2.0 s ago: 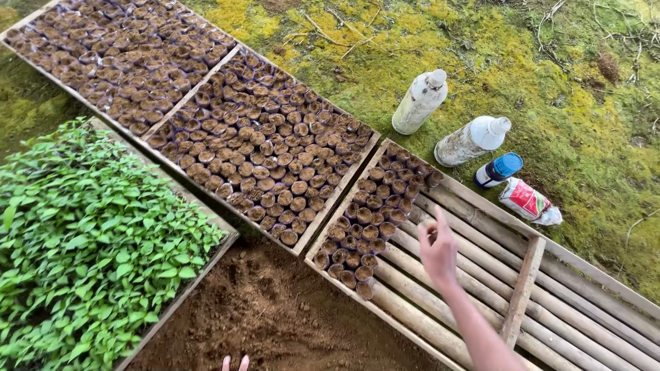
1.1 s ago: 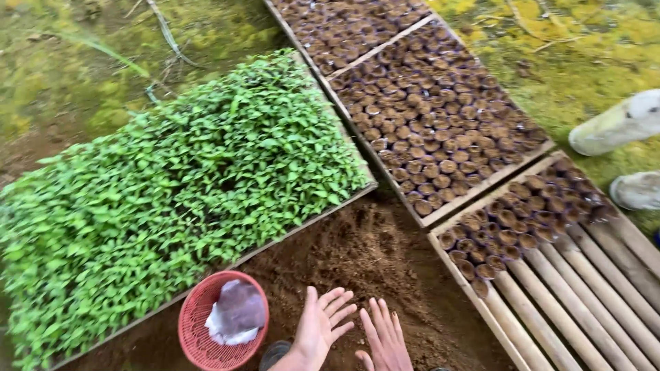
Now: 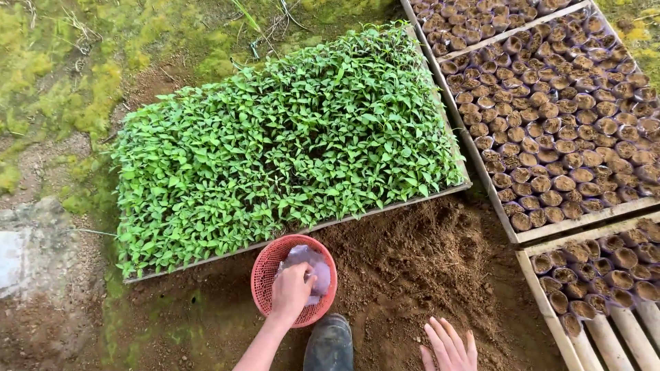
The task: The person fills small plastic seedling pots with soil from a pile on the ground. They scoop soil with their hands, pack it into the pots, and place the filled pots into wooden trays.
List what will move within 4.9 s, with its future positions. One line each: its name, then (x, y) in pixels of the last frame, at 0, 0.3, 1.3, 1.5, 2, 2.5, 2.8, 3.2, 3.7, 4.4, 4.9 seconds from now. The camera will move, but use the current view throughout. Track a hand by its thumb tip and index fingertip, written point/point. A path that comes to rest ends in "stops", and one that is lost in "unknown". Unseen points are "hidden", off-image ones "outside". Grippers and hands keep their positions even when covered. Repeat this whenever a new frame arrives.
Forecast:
small translucent purple plastic seedling bag: hidden (303, 275) (413, 322) (437, 329) (451, 338) (446, 344) (446, 348) (445, 345) (443, 343) stops
left hand: (316, 278)/(313, 273) (308, 275)/(310, 261) (406, 301)/(426, 308) (434, 314)/(453, 318) (448, 345)/(451, 339) (445, 349)/(440, 350) (446, 340)/(449, 340) (445, 340)/(442, 341) (444, 339)/(444, 342) (432, 335)/(436, 336) (431, 334)/(434, 336)
right hand: (419, 344)/(426, 321) (420, 345)/(425, 322) (432, 334)/(416, 324) (445, 337)/(436, 336) (457, 350)/(451, 347) (449, 349)/(443, 350) (453, 350)/(448, 346) (444, 349)/(441, 351) (443, 347)/(440, 349) (440, 347)/(437, 341) (446, 347)/(437, 340)

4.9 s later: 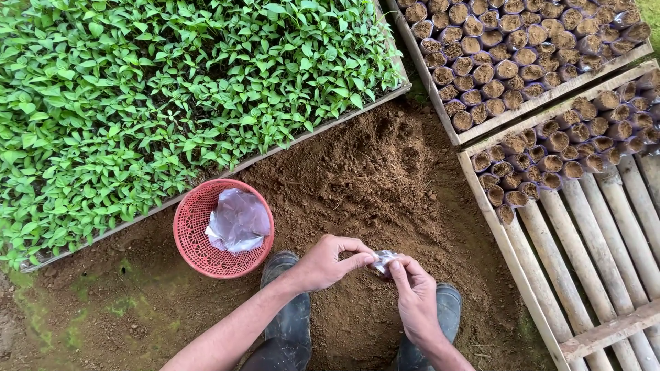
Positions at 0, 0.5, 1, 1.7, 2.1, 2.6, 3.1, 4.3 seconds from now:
small translucent purple plastic seedling bag: (384, 263) (384, 262) (386, 255) (378, 258) (380, 254) (372, 262) (344, 231) (352, 228)
left hand: (373, 260)/(378, 259) (358, 238)/(363, 230) (377, 257)/(370, 238) (383, 263)/(372, 225) (379, 253)/(377, 222) (383, 262)/(378, 225) (345, 251)/(368, 226) (372, 274)/(360, 242)
right hand: (391, 265)/(383, 261) (391, 267)/(388, 261) (388, 267)/(389, 260) (375, 272)/(377, 253) (373, 269)/(380, 242) (373, 268)/(370, 252) (382, 258)/(384, 246) (389, 234)/(390, 211)

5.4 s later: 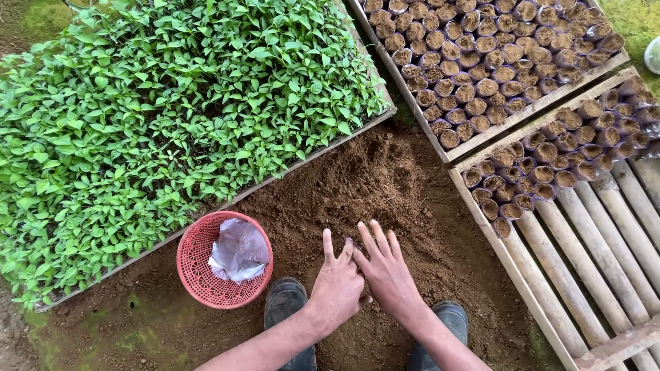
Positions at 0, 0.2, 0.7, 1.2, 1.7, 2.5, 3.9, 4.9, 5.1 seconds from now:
small translucent purple plastic seedling bag: (353, 250) (340, 250) (341, 251) (349, 244) (342, 252) (338, 250) (331, 246) (334, 251) (346, 247)
left hand: (369, 299)/(351, 272) (364, 297)/(350, 261) (363, 301)/(351, 263) (366, 297)/(361, 260) (362, 300)/(351, 266) (359, 298)/(348, 264) (352, 298)/(341, 259) (351, 305)/(341, 268) (355, 300)/(349, 266)
right hand: (370, 273)/(351, 241) (388, 259)/(388, 235) (369, 249)/(362, 230) (362, 257)/(353, 238) (389, 246)/(373, 237) (373, 253)/(368, 232) (404, 255)/(423, 229) (377, 245)/(367, 235) (368, 254)/(359, 235)

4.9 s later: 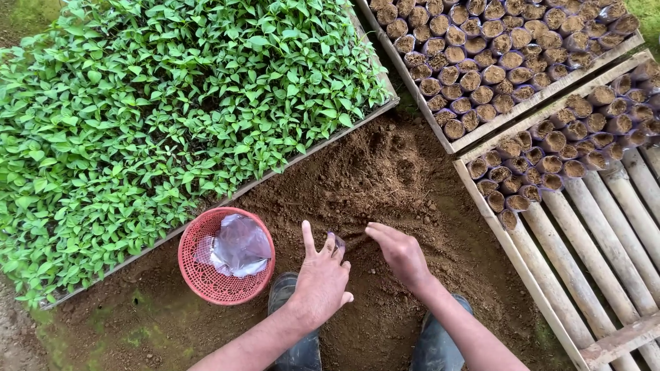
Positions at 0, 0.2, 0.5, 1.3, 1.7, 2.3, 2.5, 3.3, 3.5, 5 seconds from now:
small translucent purple plastic seedling bag: (335, 246) (347, 242) (350, 239) (351, 245) (327, 241) (333, 245) (343, 244) (344, 238) (326, 236) (329, 240)
right hand: (378, 239)/(368, 229) (369, 248)/(360, 229) (384, 245)/(380, 224) (380, 259)/(352, 238) (377, 274)/(389, 244) (379, 247)/(353, 234) (380, 237)/(368, 230) (385, 253)/(375, 234) (378, 259)/(390, 230) (364, 255)/(364, 233)

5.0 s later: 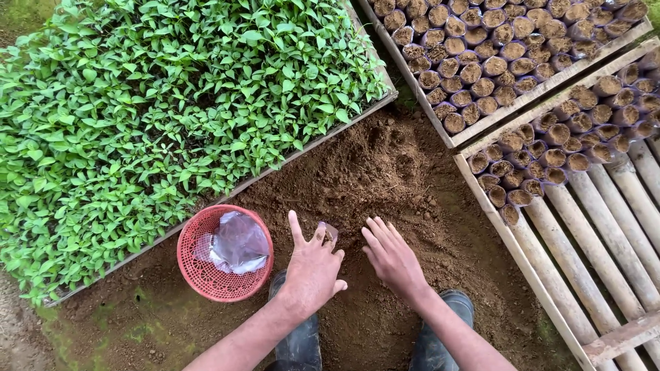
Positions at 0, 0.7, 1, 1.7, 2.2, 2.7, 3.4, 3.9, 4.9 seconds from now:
small translucent purple plastic seedling bag: (327, 236) (348, 235) (352, 234) (375, 247) (395, 262) (389, 258) (334, 233) (313, 235) (367, 239)
left hand: (348, 288)/(337, 253) (345, 285)/(340, 267) (353, 288)/(355, 263) (364, 293)/(365, 280) (378, 233)/(380, 244) (374, 222)/(404, 243) (322, 209)/(351, 218) (295, 214)/(325, 221) (363, 221)/(386, 220)
right hand: (363, 251)/(363, 229) (372, 240)/(364, 226) (379, 252)/(355, 233) (368, 254)/(366, 231) (375, 254)/(373, 243) (372, 257)/(373, 243) (396, 257)/(414, 228) (348, 254)/(344, 228) (375, 254)/(372, 237)

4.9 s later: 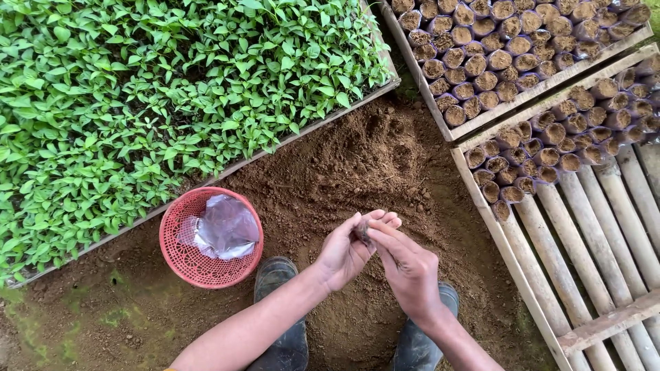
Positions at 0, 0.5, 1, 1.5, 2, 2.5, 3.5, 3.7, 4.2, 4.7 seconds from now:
small translucent purple plastic seedling bag: (363, 231) (371, 231) (378, 237) (385, 241) (389, 249) (387, 248) (387, 259) (384, 254) (353, 219) (348, 218)
left hand: (360, 212)/(383, 213) (365, 215)/(386, 211) (369, 222)/(388, 215) (375, 227)/(392, 219) (382, 233)/(399, 226) (383, 234)/(399, 226) (384, 238)/(400, 242) (382, 234)/(398, 237) (350, 204)/(369, 201) (343, 203)/(364, 199)
right hand: (373, 247)/(371, 230) (373, 259)/(376, 240) (379, 263)/(383, 250) (382, 266)/(387, 255) (384, 275)/(383, 257) (383, 279)/(386, 249) (407, 267)/(402, 262) (408, 262)/(392, 257) (414, 255)/(414, 230) (387, 240)/(376, 233)

